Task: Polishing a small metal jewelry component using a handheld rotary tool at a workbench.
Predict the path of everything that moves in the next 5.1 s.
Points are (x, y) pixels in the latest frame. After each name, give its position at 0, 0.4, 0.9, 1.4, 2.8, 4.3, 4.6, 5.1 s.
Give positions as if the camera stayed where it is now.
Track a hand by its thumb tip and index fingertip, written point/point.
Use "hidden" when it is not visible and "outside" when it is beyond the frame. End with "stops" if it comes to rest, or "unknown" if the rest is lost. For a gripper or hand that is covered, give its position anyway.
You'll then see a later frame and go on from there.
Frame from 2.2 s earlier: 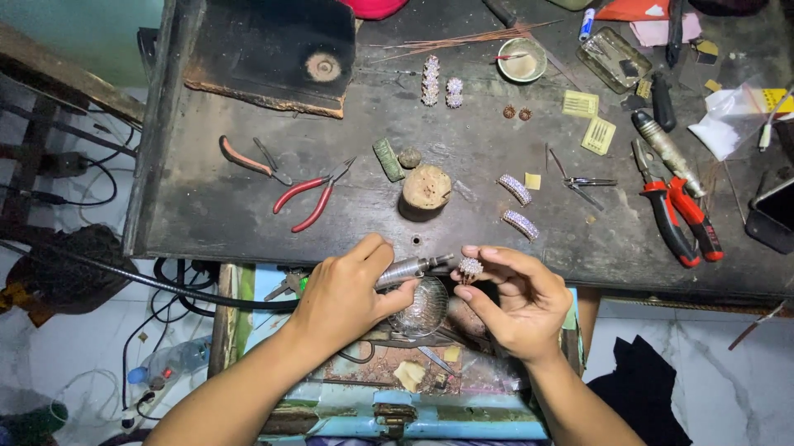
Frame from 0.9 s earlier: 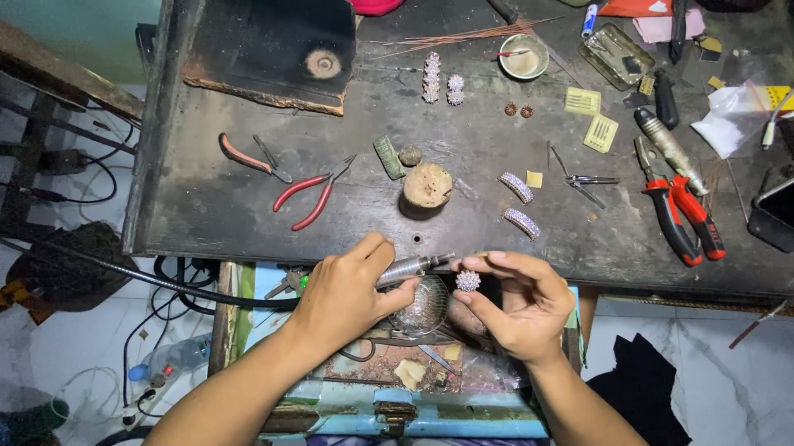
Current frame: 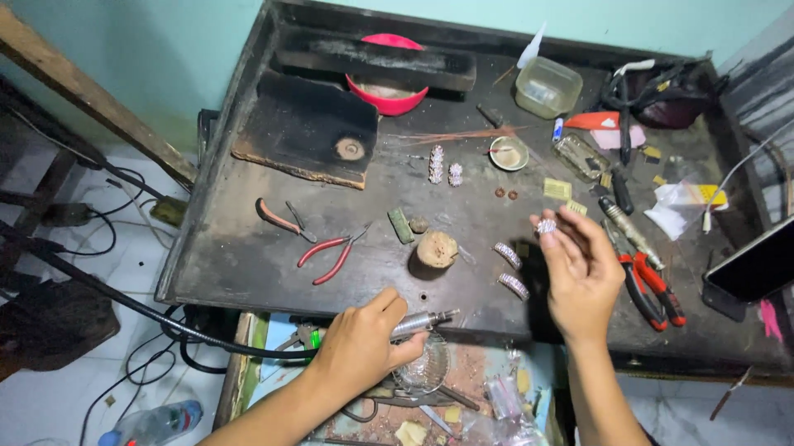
round jeweled cluster piece: (546, 227) (500, 168) (471, 158) (461, 164) stops
curved jeweled band: (509, 254) (509, 254) (509, 254) (509, 254) (510, 271) (474, 300) stops
left hand: (423, 335)/(392, 326) (423, 335)/(392, 326) (427, 339)/(397, 328) (428, 337)/(398, 328) (425, 329)/(399, 325) (433, 336)/(420, 323) stops
right hand: (548, 236)/(561, 212) (504, 172)/(500, 159) (479, 158)/(469, 149) (468, 161)/(456, 156) (513, 272)/(509, 249) (473, 324)/(482, 276) stops

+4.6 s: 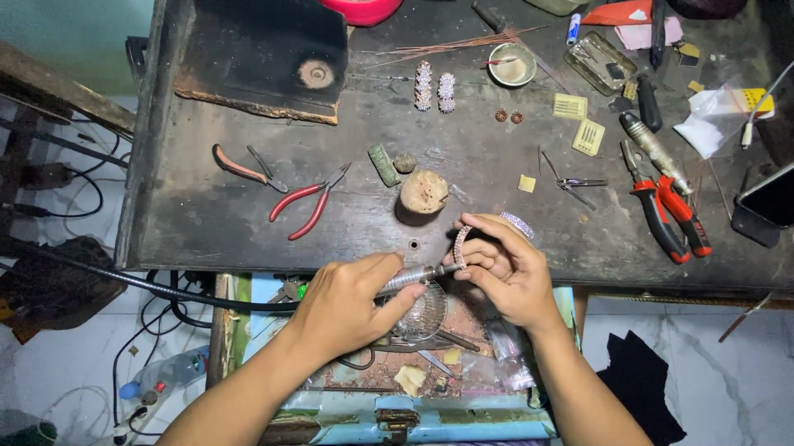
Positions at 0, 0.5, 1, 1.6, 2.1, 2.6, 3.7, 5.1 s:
curved jeweled band: (459, 245) (460, 242) (461, 242) (461, 242) (461, 244) (463, 243) (466, 244) (480, 258)
right hand: (458, 271)/(466, 220) (460, 266)/(468, 217) (464, 266)/(472, 219) (463, 266)/(474, 217) (458, 268)/(472, 219) (462, 266)/(478, 223) (462, 266)/(486, 235) (458, 260)/(486, 263)

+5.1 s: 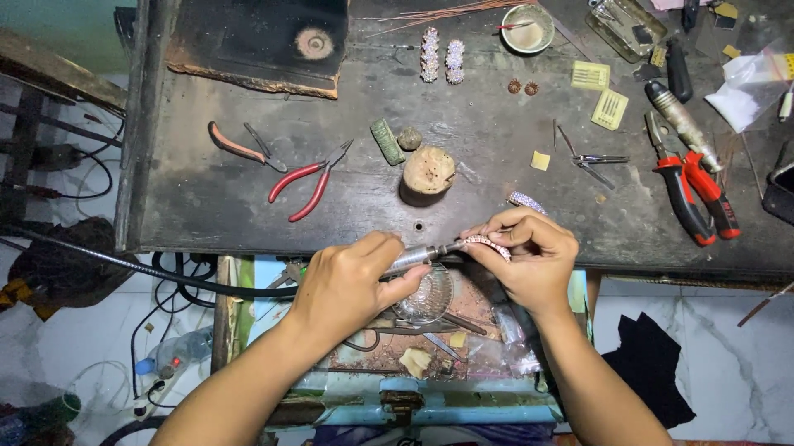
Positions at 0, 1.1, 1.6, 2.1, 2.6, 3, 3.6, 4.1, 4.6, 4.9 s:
silver rotary tool handpiece: (409, 256) (409, 256) (411, 259) (410, 258) (409, 260) (411, 258) (410, 258) (404, 240) stops
curved jeweled band: (488, 242) (486, 244) (485, 244) (486, 245) (487, 245) (487, 244) (486, 244) (494, 245) (472, 233) (470, 235)
left hand: (420, 272)/(396, 263) (420, 270)/(395, 264) (420, 274)/(396, 265) (419, 273)/(395, 267) (419, 271)/(394, 267) (420, 273)/(395, 265) (419, 272)/(395, 264) (411, 258)/(395, 249) stops
right hand: (464, 244)/(494, 248) (461, 247)/(492, 251) (461, 244)/(494, 253) (462, 246)/(495, 255) (461, 246)/(494, 255) (463, 245)/(496, 254) (462, 247)/(493, 252) (459, 241)/(477, 236) (469, 236)/(471, 240) (472, 231)/(475, 243)

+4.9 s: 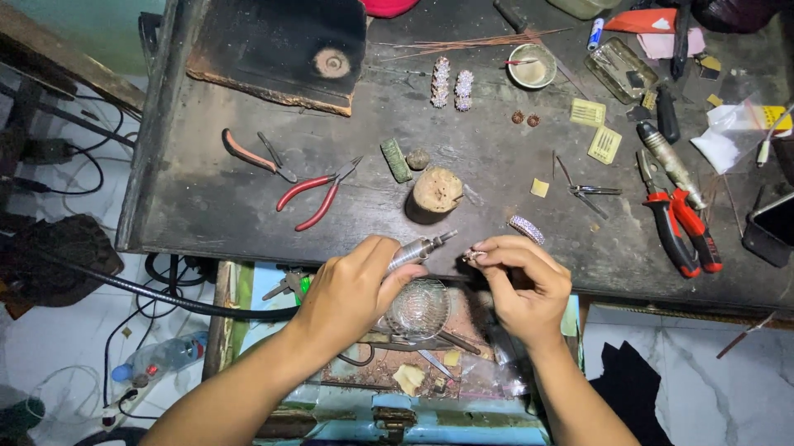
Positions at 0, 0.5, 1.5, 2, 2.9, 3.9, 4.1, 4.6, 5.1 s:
silver rotary tool handpiece: (409, 253) (418, 253) (405, 245) (414, 261) (415, 274) stops
curved jeweled band: (474, 255) (456, 265) (445, 270) (464, 258) (457, 265) (445, 262) stops
left hand: (420, 272)/(398, 262) (427, 285)/(432, 274) (410, 272)/(417, 261) (418, 276)/(405, 263) (421, 287)/(400, 280) stops
right hand: (476, 252)/(479, 263) (461, 263)/(463, 271) (451, 284)/(457, 249) (467, 256)/(473, 232) (463, 271)/(477, 259) (457, 262)/(475, 276) stops

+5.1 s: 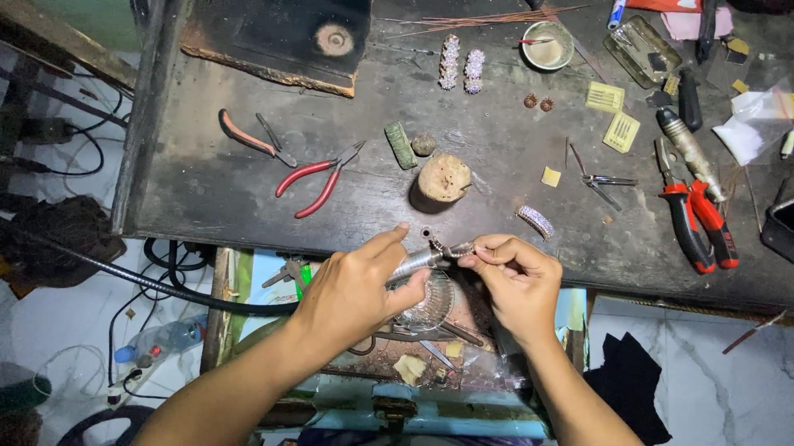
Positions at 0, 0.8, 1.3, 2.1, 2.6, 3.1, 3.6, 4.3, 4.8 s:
curved jeweled band: (448, 253) (454, 254) (448, 253) (453, 254) (457, 251) (459, 253) (464, 249) (461, 246) (451, 254)

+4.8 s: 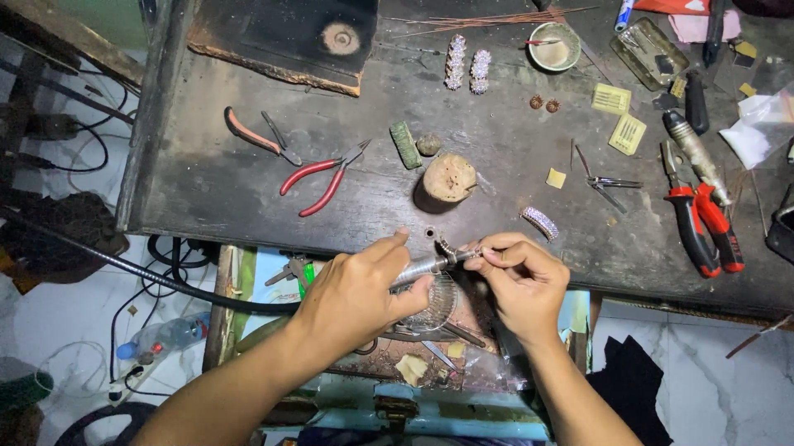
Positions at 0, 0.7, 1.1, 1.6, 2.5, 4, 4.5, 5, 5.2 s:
curved jeweled band: (455, 254) (453, 254) (452, 253) (452, 253) (454, 249) (449, 255) (449, 254) (459, 246) (468, 237)

